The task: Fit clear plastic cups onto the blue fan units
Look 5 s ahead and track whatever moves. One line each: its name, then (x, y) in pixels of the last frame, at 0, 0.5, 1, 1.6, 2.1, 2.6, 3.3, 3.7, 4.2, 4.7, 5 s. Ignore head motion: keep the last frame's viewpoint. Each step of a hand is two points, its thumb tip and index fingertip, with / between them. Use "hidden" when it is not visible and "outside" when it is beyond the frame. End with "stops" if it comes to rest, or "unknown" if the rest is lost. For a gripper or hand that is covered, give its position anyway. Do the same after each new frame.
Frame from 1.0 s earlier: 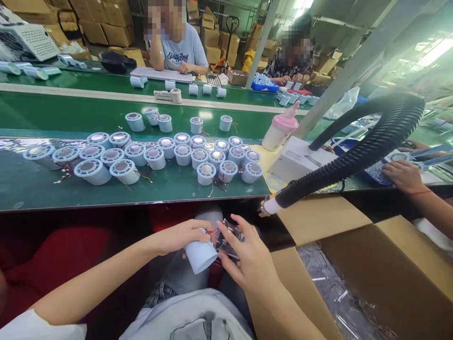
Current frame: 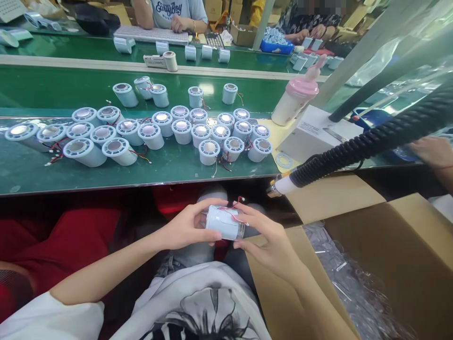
light blue fan unit: (222, 222) (225, 232) (251, 210) (253, 206) (251, 211) (240, 237) (240, 242) (240, 239) (260, 203) (258, 205) (258, 206)
clear plastic cup: (228, 224) (230, 233) (256, 214) (258, 209) (256, 214) (246, 239) (247, 244) (247, 241) (262, 207) stops
left hand: (222, 237)/(227, 204) (219, 257)/(233, 208) (249, 215)/(251, 193) (248, 203)/(255, 195) (254, 215)/(258, 196) (233, 260)/(257, 218) unknown
right hand: (235, 244)/(232, 218) (237, 252)/(236, 218) (256, 227)/(264, 211) (257, 224)/(264, 205) (256, 230)/(263, 212) (254, 261)/(259, 228) (268, 243)/(257, 234) (268, 229)/(254, 236) (269, 203)/(255, 203) (272, 200)/(250, 208) (266, 201)/(250, 207)

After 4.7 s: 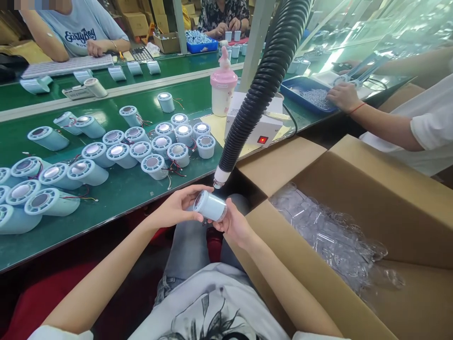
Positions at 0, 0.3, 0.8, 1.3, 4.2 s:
light blue fan unit: (210, 206) (210, 206) (207, 221) (206, 235) (107, 118)
light blue fan unit: (154, 167) (154, 167) (154, 167) (154, 167) (160, 213)
clear plastic cup: (214, 208) (213, 207) (211, 222) (209, 236) (107, 119)
left hand: (204, 221)/(212, 190) (207, 224)/(212, 193) (200, 241)/(202, 205) (194, 261)/(200, 214) (153, 206)/(163, 199)
right hand: (225, 194)/(210, 210) (217, 198)/(209, 209) (223, 200)/(209, 221) (214, 255)/(210, 222) unknown

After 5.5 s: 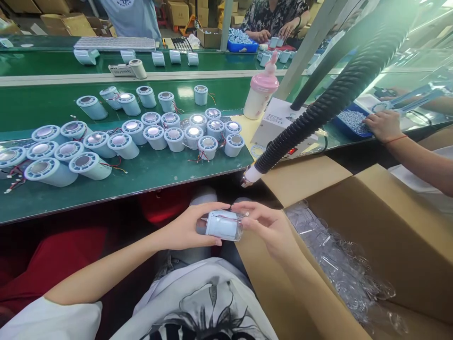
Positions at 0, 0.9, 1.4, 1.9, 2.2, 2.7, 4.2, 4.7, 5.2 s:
light blue fan unit: (222, 225) (223, 233) (224, 234) (225, 231) (223, 230) (226, 231) (170, 92) stops
light blue fan unit: (207, 147) (207, 147) (207, 147) (207, 147) (207, 147) (207, 147) (207, 147) (202, 142) (197, 202)
clear plastic cup: (227, 227) (230, 234) (231, 236) (232, 232) (228, 231) (229, 231) (171, 93) stops
left hand: (222, 246)/(230, 209) (217, 260)/(230, 210) (213, 263)/(231, 212) (213, 256)/(230, 210) (216, 250)/(229, 212) (215, 256)/(230, 209) (190, 137)/(208, 132) (189, 142)/(206, 146) (201, 176)/(206, 196)
right hand: (239, 223)/(243, 230) (236, 245)/(237, 221) (241, 222)/(236, 225) (239, 209)/(223, 232) (240, 215)/(230, 238) (240, 248)/(233, 212) (364, 111)/(374, 107) unknown

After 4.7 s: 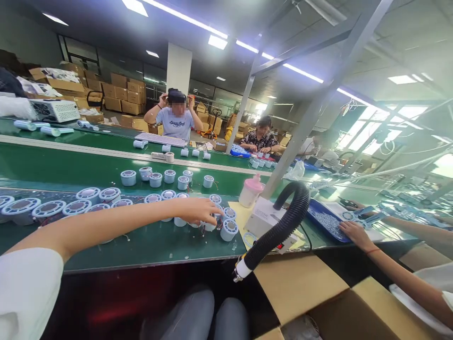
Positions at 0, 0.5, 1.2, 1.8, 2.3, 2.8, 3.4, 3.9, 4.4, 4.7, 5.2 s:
light blue fan unit: (210, 222) (195, 288) outside outside outside outside outside outside outside outside outside
left hand: (201, 222)/(214, 229) (206, 258)/(206, 282) outside outside outside outside outside outside outside outside outside

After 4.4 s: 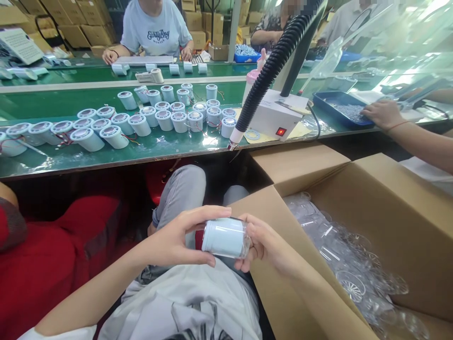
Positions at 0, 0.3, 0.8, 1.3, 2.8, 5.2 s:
light blue fan unit: (223, 237) (223, 236) (221, 231) (219, 223) (193, 203) (140, 84)
clear plastic cup: (231, 238) (230, 237) (227, 230) (225, 220) (197, 199) (141, 86)
left hand: (213, 265)/(229, 214) (215, 264)/(230, 210) (209, 256)/(220, 212) (207, 249)/(213, 204) (181, 215)/(186, 178) (182, 125)/(195, 118)
right hand: (244, 221)/(237, 230) (243, 216)/(231, 230) (240, 209)/(233, 226) (237, 197)/(225, 216) (212, 186)/(188, 210) unknown

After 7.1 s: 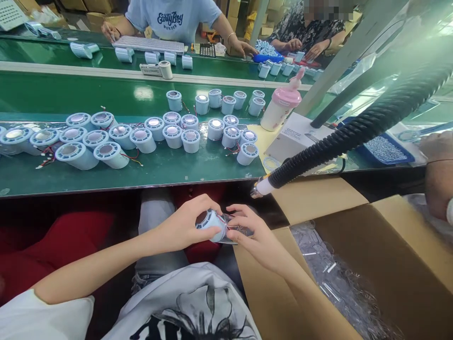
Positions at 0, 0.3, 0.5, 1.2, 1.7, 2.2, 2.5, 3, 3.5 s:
light blue fan unit: (212, 226) (215, 223) (216, 226) (221, 231) (222, 234) (222, 233) (222, 234) (223, 237) (222, 233)
left hand: (217, 229)/(222, 218) (221, 245)/(224, 212) (218, 249)/(229, 213) (216, 254)/(229, 209) (215, 260)/(229, 211) (214, 259)/(229, 211) (212, 259)/(228, 211) (212, 261)/(231, 221) (219, 250)/(228, 212)
right hand: (224, 235)/(225, 236) (230, 225)/(237, 237) (233, 220)/(242, 235) (231, 253)/(233, 223) (236, 242)/(234, 222) (238, 225)/(234, 222) (239, 216)/(233, 227) (238, 215)/(224, 248) (231, 253)/(230, 227)

